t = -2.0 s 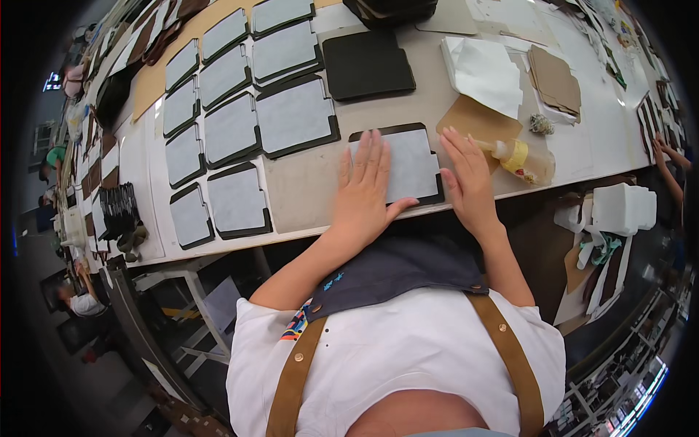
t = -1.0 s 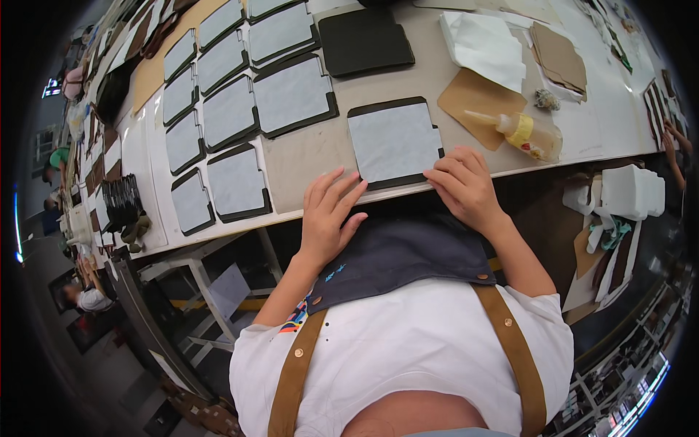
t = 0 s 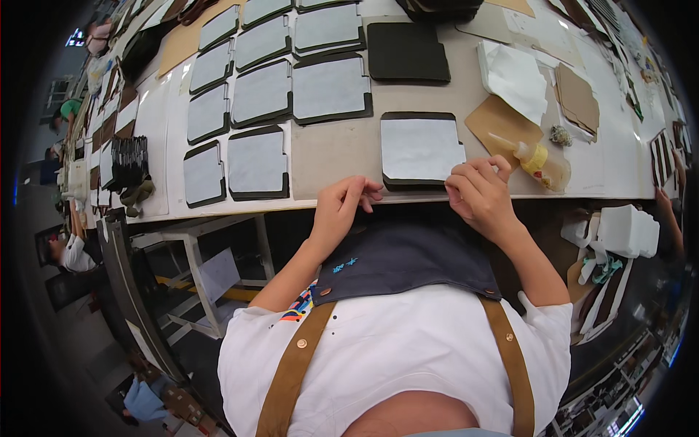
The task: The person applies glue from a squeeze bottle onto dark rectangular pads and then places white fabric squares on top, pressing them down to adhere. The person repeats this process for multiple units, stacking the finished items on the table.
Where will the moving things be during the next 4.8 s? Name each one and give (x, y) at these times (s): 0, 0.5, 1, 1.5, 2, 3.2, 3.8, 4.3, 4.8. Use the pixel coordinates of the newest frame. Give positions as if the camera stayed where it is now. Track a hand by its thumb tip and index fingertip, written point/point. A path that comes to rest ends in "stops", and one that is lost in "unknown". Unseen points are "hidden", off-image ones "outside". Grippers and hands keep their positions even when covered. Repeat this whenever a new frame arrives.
glue squeeze bottle with yellow cap: (543, 166) (543, 166) (543, 166) (545, 169) (535, 161) (514, 162) (510, 160) (496, 162) (459, 155)
dark pad faced with white fabric: (422, 150) (377, 153) (266, 166) (259, 163) stops
left hand: (366, 182)/(376, 188) (343, 142)/(339, 140) (226, 154)/(218, 150) (385, 133)/(392, 119) (416, 164)/(427, 142) (355, 154)/(367, 152) stops
right hand: (454, 188)/(454, 185) (481, 180)/(482, 169) (506, 156)/(508, 143) (550, 181)/(561, 165) (548, 176)/(564, 155) (513, 171)/(545, 160) (506, 172)/(542, 160) (486, 177)/(530, 159) (446, 176)/(494, 147)

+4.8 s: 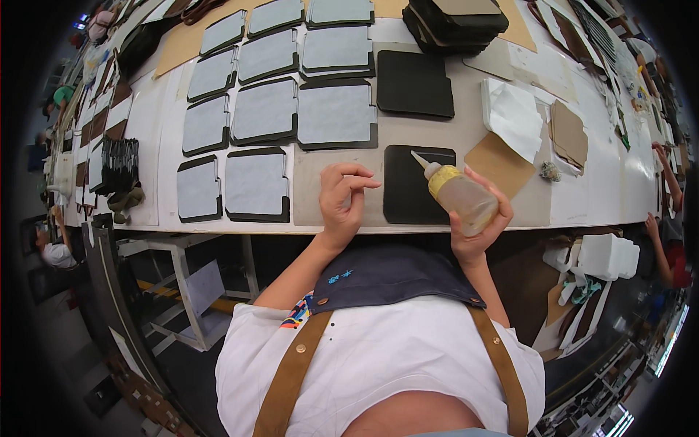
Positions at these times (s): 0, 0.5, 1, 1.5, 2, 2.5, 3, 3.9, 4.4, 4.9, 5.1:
glue squeeze bottle with yellow cap: (460, 196) (459, 170) (455, 148) (452, 173) (524, 164) (522, 152) (518, 164) (524, 193) (520, 195) (523, 220) (522, 239)
left hand: (357, 183)/(372, 185) (348, 192)/(364, 192) (343, 200)/(359, 198) (341, 200)/(359, 197) (341, 201)/(355, 197) (334, 198)/(351, 196) stops
right hand: (445, 212)/(491, 187) (461, 188)/(492, 151) (467, 159)/(481, 117) (468, 183)/(473, 137) (557, 174)/(523, 142) (532, 161)/(540, 132) (524, 175)/(535, 140) (527, 212)/(540, 164) (525, 214)/(534, 164) (538, 239)/(540, 193) (538, 255)/(542, 221)

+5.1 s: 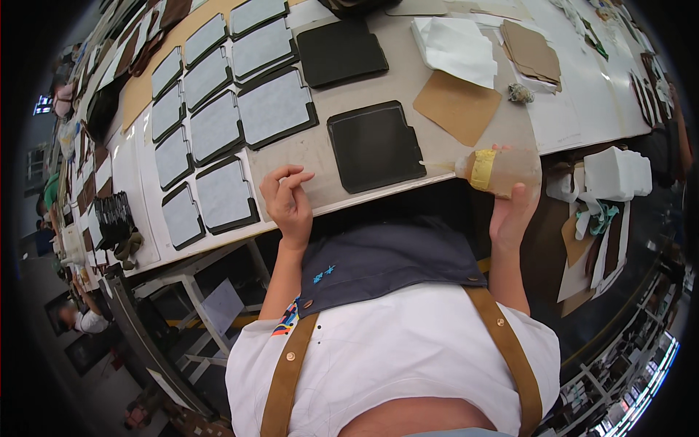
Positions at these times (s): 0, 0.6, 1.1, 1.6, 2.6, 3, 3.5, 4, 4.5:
glue squeeze bottle with yellow cap: (501, 173) (474, 207) (434, 210) (483, 152) (523, 130) stops
white fabric square: hidden hidden hidden hidden (453, 44) (452, 44) (482, 44) (383, 133) (388, 149)
left hand: (297, 183)/(309, 175) (297, 181)/(310, 174) (302, 182)/(314, 175) (301, 184)/(312, 176) (395, 117)/(406, 104) (434, 77)/(439, 56) (449, 71)/(447, 60) (351, 104)/(374, 116) (358, 167)/(338, 127)
right hand: (523, 185)/(524, 148) (461, 232)/(508, 198) (417, 242)/(465, 198) (518, 178)/(498, 137) (449, 64)/(457, 63) (472, 45)/(475, 55) (474, 78)/(485, 75) (416, 117)/(410, 112) (418, 136)/(420, 136)

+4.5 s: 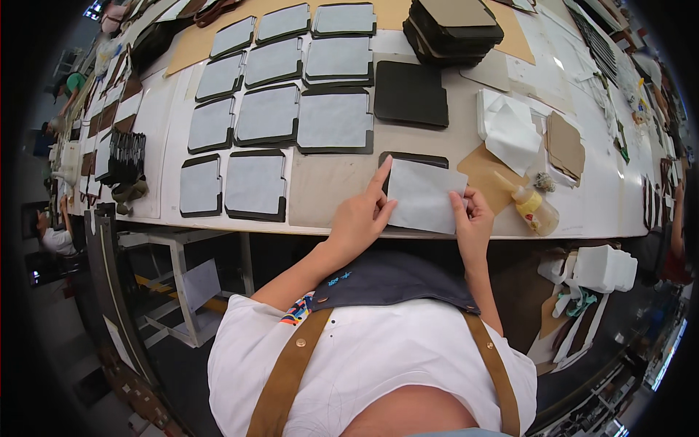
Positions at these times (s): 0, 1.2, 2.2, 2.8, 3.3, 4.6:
left hand: (393, 203)/(387, 162) (386, 200)/(386, 177) (382, 200)/(385, 179) (375, 201)/(380, 177) (410, 213)/(399, 158) (374, 238)/(384, 215)
right hand: (452, 194)/(453, 193) (443, 184)/(448, 173) (441, 189)/(444, 178) (445, 189)/(454, 172) (462, 190)/(477, 168) (456, 232)/(452, 221)

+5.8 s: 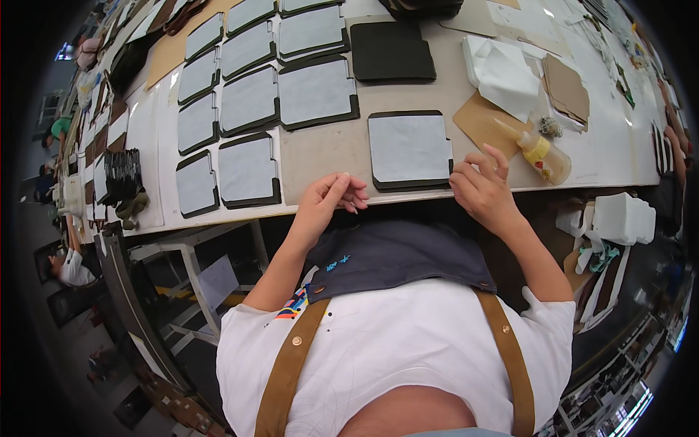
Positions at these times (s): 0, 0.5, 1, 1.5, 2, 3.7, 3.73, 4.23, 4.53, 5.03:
glue squeeze bottle with yellow cap: (545, 157) (545, 157) (545, 157) (545, 157) (543, 155) (501, 160) stops
dark rectangular pad: (410, 150) (413, 157) (223, 44) (205, 36) stops
white fabric square: (410, 147) (413, 156) (223, 44) (205, 36) stops
left hand: (344, 174)/(363, 186) (382, 151)/(376, 146) (193, 56)/(198, 56) (179, 55)/(175, 57) (237, 36)/(274, 27) (344, 139)/(344, 134) stops
right hand: (459, 184)/(458, 183) (463, 191)/(464, 181) (473, 160)/(477, 149) (478, 170)/(480, 157) (525, 164)/(542, 150) (495, 165)/(531, 151) (495, 165)/(531, 151) (495, 165)/(529, 150) (493, 167)/(528, 151) (488, 169)/(526, 152)

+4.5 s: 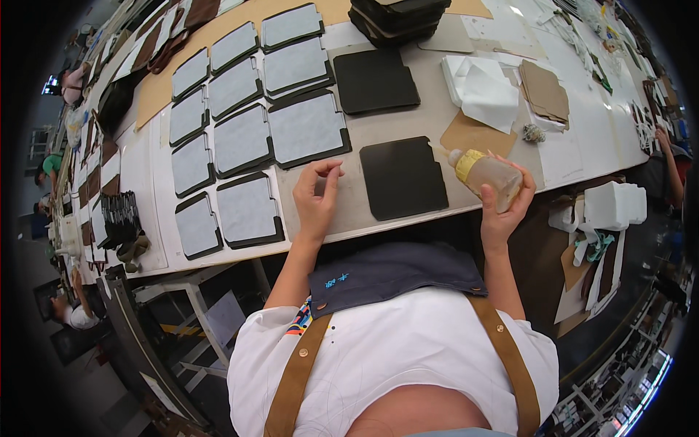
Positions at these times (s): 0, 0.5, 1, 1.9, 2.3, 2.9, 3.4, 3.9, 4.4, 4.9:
glue squeeze bottle with yellow cap: (487, 176) (485, 178) (464, 181) (433, 159) (427, 139) (427, 161) (501, 131) (496, 124) (496, 133) (500, 145)
right hand: (483, 183)/(514, 163) (478, 186)/(513, 165) (453, 191)/(492, 165) (431, 177)/(462, 131) (436, 148)/(448, 102) (437, 169)/(438, 121) (533, 134)/(499, 107) (511, 130)/(512, 96) (507, 143)/(508, 102) (512, 160)/(515, 109)

